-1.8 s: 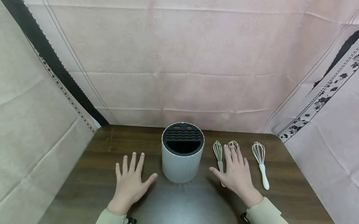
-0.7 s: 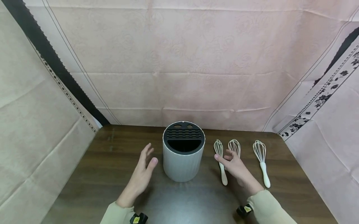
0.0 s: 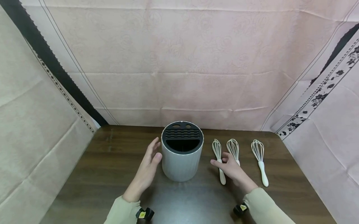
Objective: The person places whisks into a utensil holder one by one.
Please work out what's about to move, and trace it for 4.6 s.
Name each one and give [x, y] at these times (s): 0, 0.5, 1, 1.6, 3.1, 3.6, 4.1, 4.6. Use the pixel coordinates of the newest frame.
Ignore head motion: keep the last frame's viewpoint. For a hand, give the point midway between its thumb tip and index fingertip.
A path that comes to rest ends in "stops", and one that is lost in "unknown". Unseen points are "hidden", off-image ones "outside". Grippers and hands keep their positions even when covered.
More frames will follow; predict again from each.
small cream whisk: [219, 161] [218, 161] [217, 160] [218, 161] [226, 123] [213, 121] [200, 125] [192, 128]
left hand: [158, 146] [162, 139] [164, 136] stops
right hand: [217, 156] [218, 160] [216, 162] [217, 162] [221, 125] [207, 124] [196, 129] [188, 133]

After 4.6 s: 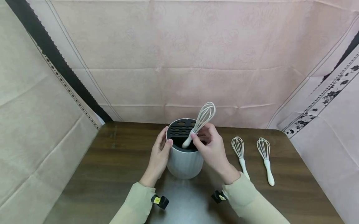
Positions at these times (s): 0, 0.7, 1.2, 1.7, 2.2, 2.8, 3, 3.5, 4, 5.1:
small cream whisk: [198, 126] [194, 137] [191, 142] stops
white balloon whisk: [242, 159] [242, 159] [242, 159] [242, 159] [242, 159] [242, 159] [242, 159] [243, 161] [242, 160] [232, 153]
right hand: [193, 131] [190, 139] [191, 142] [203, 144] [223, 148] [238, 153] [240, 154] [242, 156] [242, 159] [233, 154]

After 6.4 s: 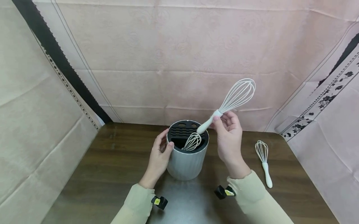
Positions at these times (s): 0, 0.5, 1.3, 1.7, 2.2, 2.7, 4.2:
white balloon whisk: [224, 108] [203, 114] [186, 127] [184, 130] [185, 135] [179, 137] [182, 136]
right hand: [216, 114] [195, 119] [182, 134] [181, 137] [185, 128] [179, 133] [252, 151]

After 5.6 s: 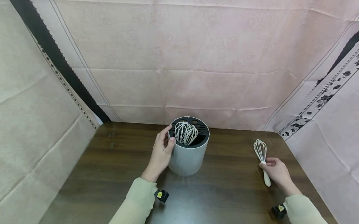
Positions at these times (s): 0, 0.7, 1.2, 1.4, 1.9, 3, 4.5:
white balloon whisk: [263, 162] [262, 160] [253, 144] [251, 139] [245, 129] [227, 116] [209, 131]
right hand: [263, 162] [261, 161] [251, 146] [248, 142] [239, 133] [218, 122] [203, 131]

